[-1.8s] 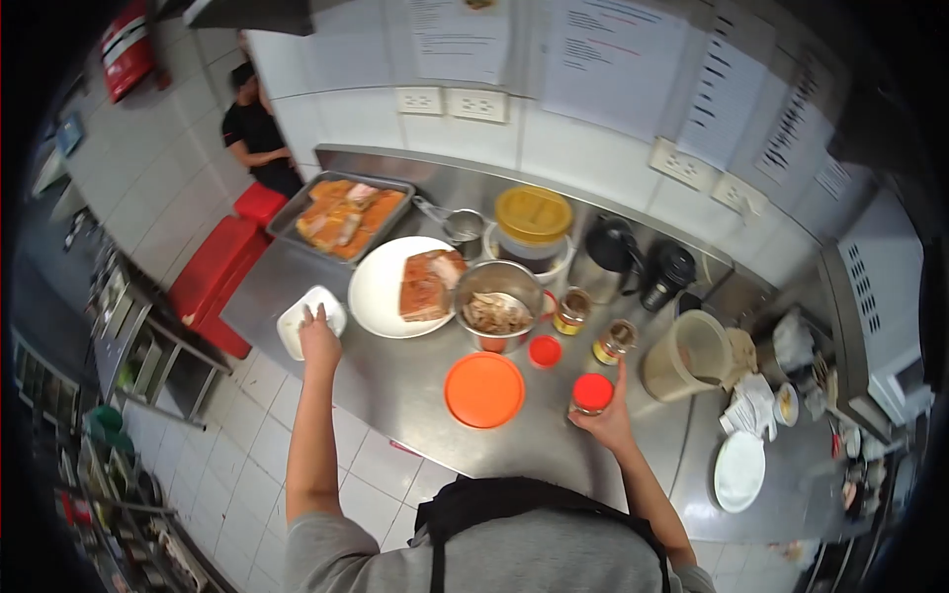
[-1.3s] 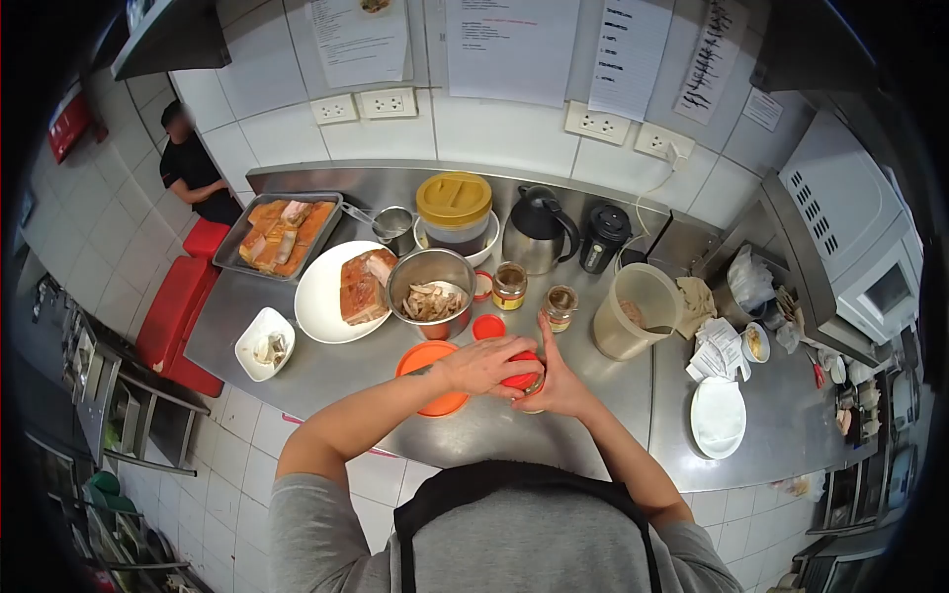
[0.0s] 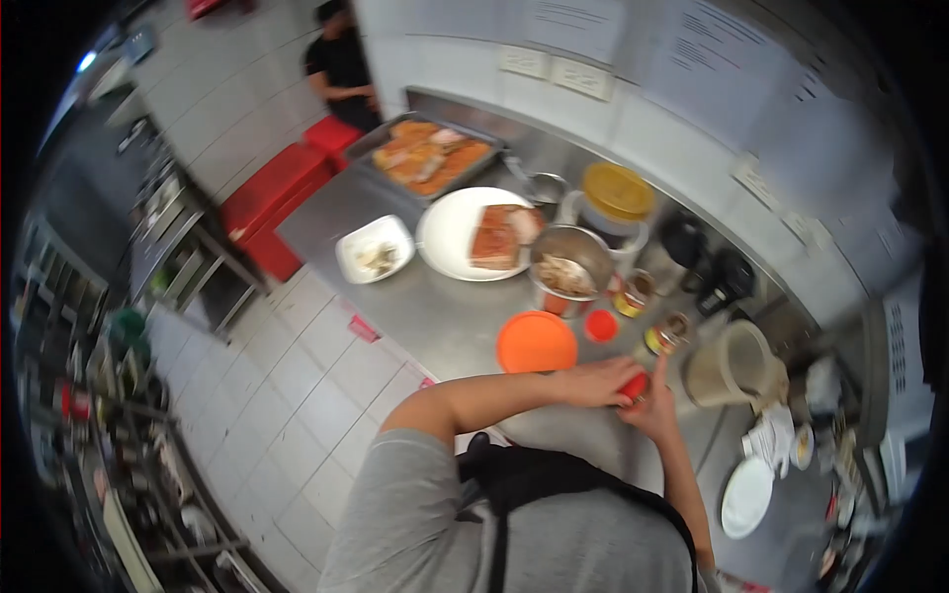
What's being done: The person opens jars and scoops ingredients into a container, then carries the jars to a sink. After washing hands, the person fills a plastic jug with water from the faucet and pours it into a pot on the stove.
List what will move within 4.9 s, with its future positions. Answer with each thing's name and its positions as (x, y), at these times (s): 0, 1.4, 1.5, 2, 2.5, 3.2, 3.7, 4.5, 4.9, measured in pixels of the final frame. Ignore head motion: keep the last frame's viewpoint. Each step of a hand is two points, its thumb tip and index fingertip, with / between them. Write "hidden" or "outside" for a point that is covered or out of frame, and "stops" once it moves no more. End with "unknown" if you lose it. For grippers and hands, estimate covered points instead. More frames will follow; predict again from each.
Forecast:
glass jar with yellow label: (635, 396) (645, 382) (648, 381) (662, 385) (659, 387) stops
red jar lid: (633, 387) (675, 370) (675, 350) (670, 348) stops
left hand: (627, 403)/(639, 377) (649, 381)/(658, 359) (662, 356)/(651, 348) (641, 396)/(669, 343) (660, 410)/(667, 368) stops
right hand: (622, 408)/(666, 351) (630, 393)/(686, 350) (630, 393)/(692, 355) (642, 399)/(693, 365) (675, 378)/(676, 373) (667, 373)/(670, 370) (666, 377)/(665, 370) (664, 383)/(664, 379) (659, 381)/(661, 378)

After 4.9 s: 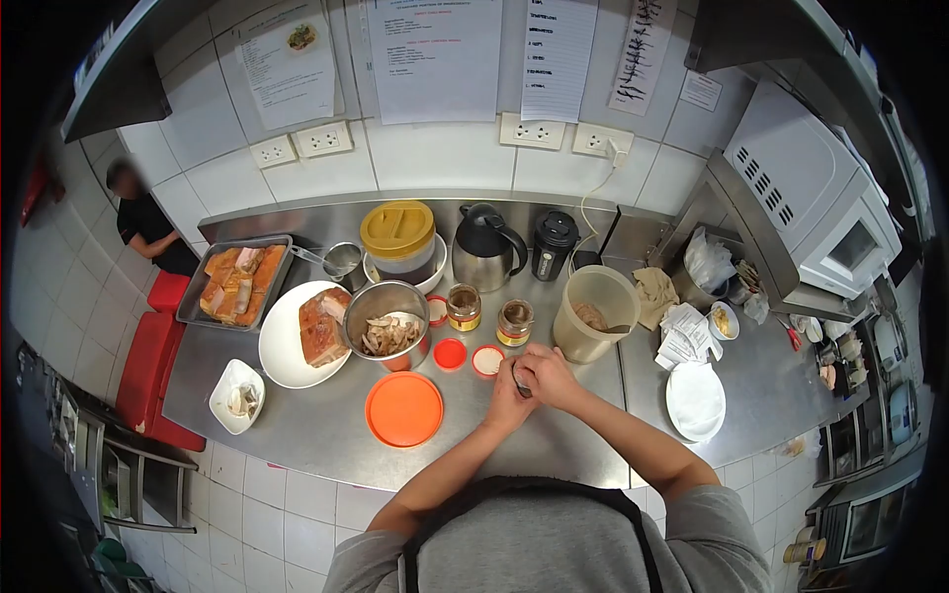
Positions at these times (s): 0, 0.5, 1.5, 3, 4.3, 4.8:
foil jar seal: (524, 374) (523, 373) (515, 367) (547, 358) (524, 338) (494, 356)
left hand: (544, 393)/(520, 357) (545, 392)/(518, 360) (535, 387)/(511, 353) (537, 391)/(511, 357) (498, 358)/(494, 353) (528, 399)/(504, 358)
right hand: (523, 375)/(524, 371) (526, 380)/(528, 377) (520, 382)/(531, 379) (559, 360)/(550, 357) (536, 355)/(542, 354) (507, 357)/(502, 351)

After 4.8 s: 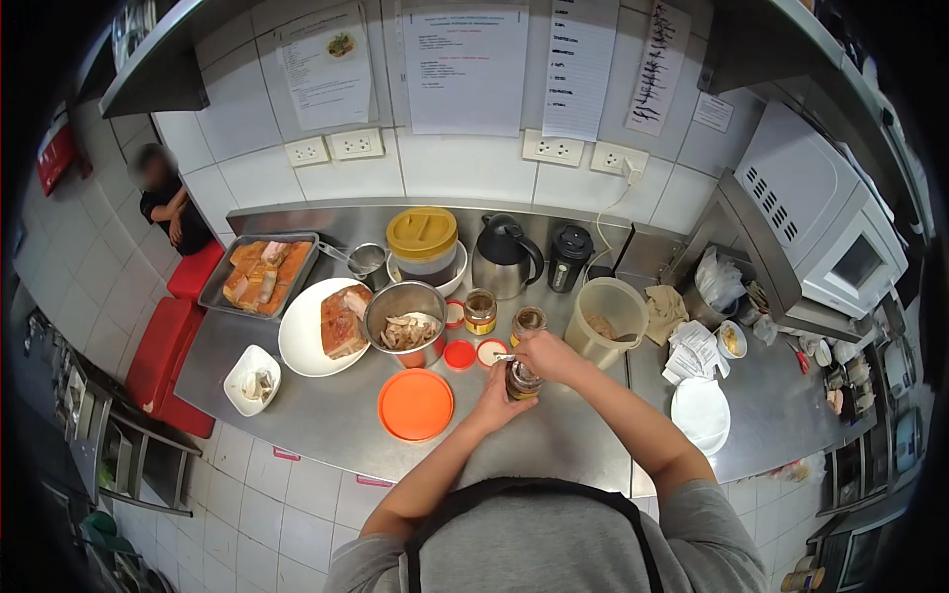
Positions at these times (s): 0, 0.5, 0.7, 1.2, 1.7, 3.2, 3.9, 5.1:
glass jar with yellow label: (522, 381) (521, 382) (519, 383) (519, 376) (525, 375) (486, 367) (486, 367) (528, 372)
foil jar seal: (506, 357) (504, 374) (508, 377) (510, 384) (565, 365) (249, 375) (249, 374) (261, 380)
left hand: (536, 401)/(515, 360) (536, 394)/(527, 372) (538, 396)/(527, 374) (538, 395)/(519, 358) (536, 396)/(518, 359) (267, 428)/(255, 428) (254, 399)/(250, 402) (543, 388)/(514, 357)
right hand: (519, 359)/(514, 354) (522, 374)/(503, 370) (520, 370)/(501, 367) (526, 385)/(524, 381) (580, 370)/(579, 367) (265, 365)/(257, 349) (267, 367)/(259, 371) (614, 323)/(614, 317)

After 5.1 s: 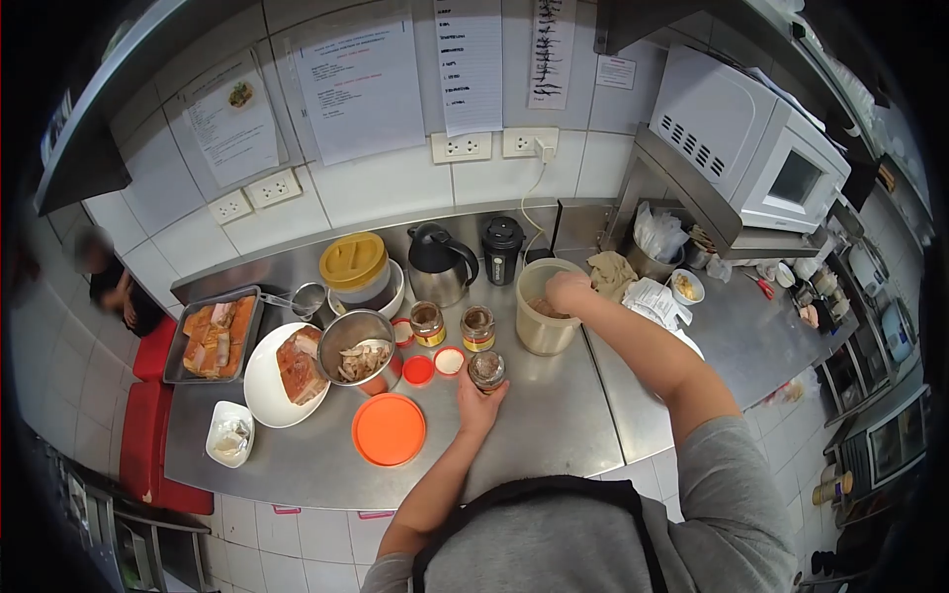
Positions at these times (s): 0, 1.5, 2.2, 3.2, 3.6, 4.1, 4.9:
glass jar with yellow label: (486, 371) (521, 262) (532, 243) (531, 249) (545, 243) (532, 246) (541, 244)
metal spoon: hidden (577, 279) (579, 258) (575, 291) (570, 263) (581, 292) (572, 274)
left hand: (506, 382)/(469, 359) (510, 281)/(525, 242) (539, 247)/(519, 224) (532, 230)/(519, 228) (525, 211)/(550, 224) (524, 217)/(528, 222) (536, 215)/(544, 226)
right hand: (560, 301)/(559, 295) (596, 286)/(590, 279) (607, 282)/(600, 269) (604, 303)/(600, 298) (583, 276)/(582, 270) (601, 304)/(597, 300) (591, 290)/(587, 285)

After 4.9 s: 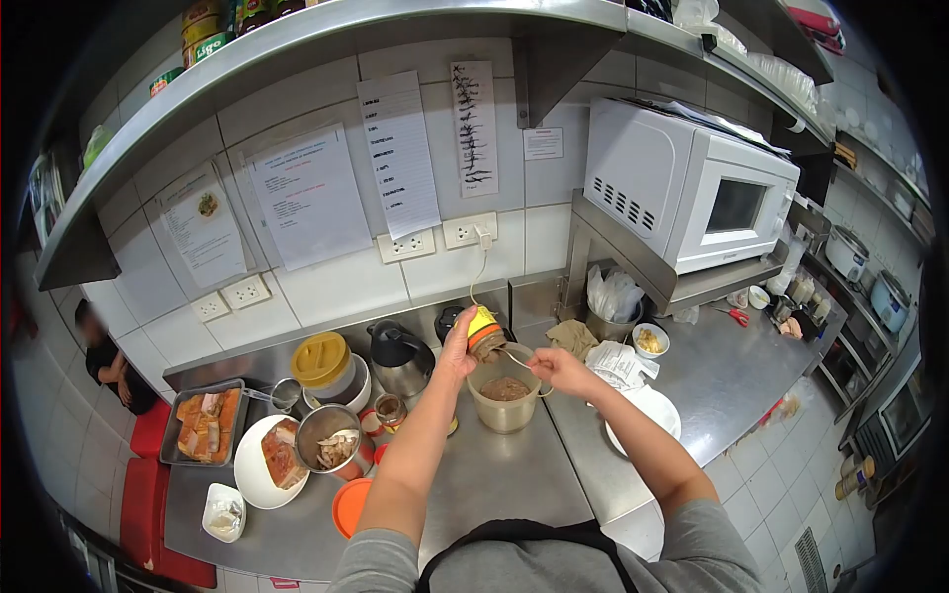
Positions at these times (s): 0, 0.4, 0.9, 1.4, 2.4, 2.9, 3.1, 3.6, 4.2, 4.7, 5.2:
glass jar with yellow label: (483, 332) (485, 326) (485, 331) (484, 323) (476, 319) (487, 330) (478, 329) (477, 330) (484, 329) (440, 402) (460, 466)
metal spoon: (515, 357) (530, 370) (511, 352) (527, 358) (529, 371) (510, 351) (521, 363) (530, 361) (519, 357) (520, 388) (514, 392)
left hand: (473, 306)/(485, 314) (461, 303)/(479, 308) (472, 304)/(488, 311) (464, 303)/(482, 306) (450, 303)/(476, 305) (474, 307)/(491, 310) (467, 311)/(482, 314) (460, 304)/(482, 312) (467, 303)/(485, 312) (409, 397)/(433, 386) (441, 467)/(472, 468)
right hand: (532, 371)/(529, 366) (554, 381)/(552, 379) (526, 364)/(522, 359) (559, 382)/(555, 376) (558, 383)/(556, 380) (524, 360)/(523, 355) (550, 369)/(545, 368) (558, 369)/(553, 367) (544, 366)/(542, 363) (532, 385)/(538, 366) (453, 483)/(465, 421)

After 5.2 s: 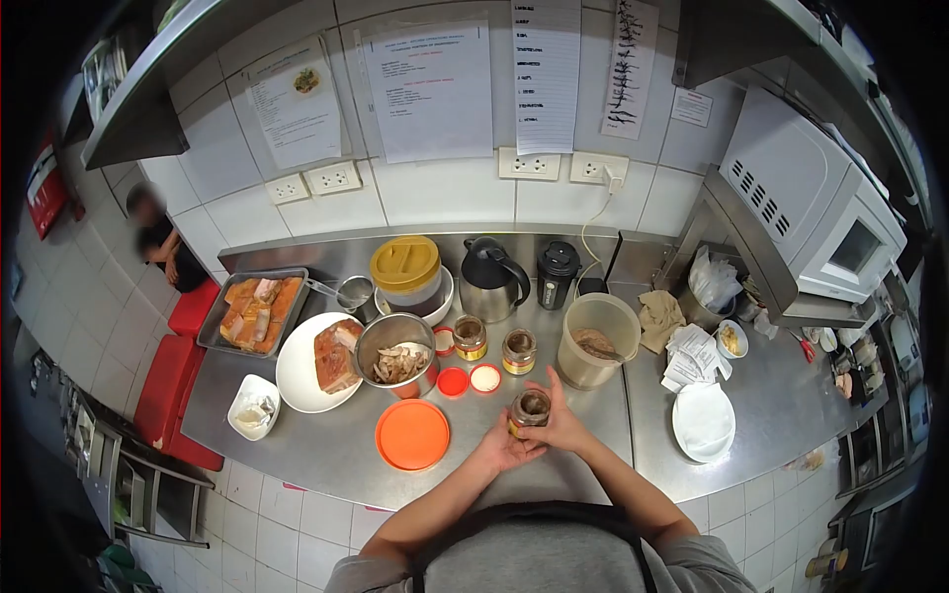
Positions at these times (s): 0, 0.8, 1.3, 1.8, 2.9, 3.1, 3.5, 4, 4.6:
glass jar with yellow label: (529, 412) (550, 391) (557, 386) (546, 377) (542, 430) (580, 468) (717, 540) (815, 550) hidden
glass jar with yellow label: (470, 338) (472, 333) (516, 391) (509, 379) (515, 425) (551, 462) (689, 530) (798, 537) hidden
glass jar with yellow label: (517, 351) (517, 351) (517, 351) (515, 365) (515, 384) (545, 401) (668, 459) (775, 512) (835, 553)
left hand: (507, 407)/(537, 416) (492, 343)/(471, 324) (528, 417)/(524, 380) (515, 406)/(520, 368) (538, 421)/(557, 402) (575, 455)/(595, 438) (689, 528)/(693, 510) (799, 537)/(796, 529) unknown
right hand: (520, 431)/(551, 367) (541, 414)/(552, 368) (559, 412)/(545, 374) (553, 400)/(535, 369) (528, 447)/(533, 408) (564, 486)/(571, 443) (705, 556)/(716, 517) (809, 561)/(815, 533) unknown

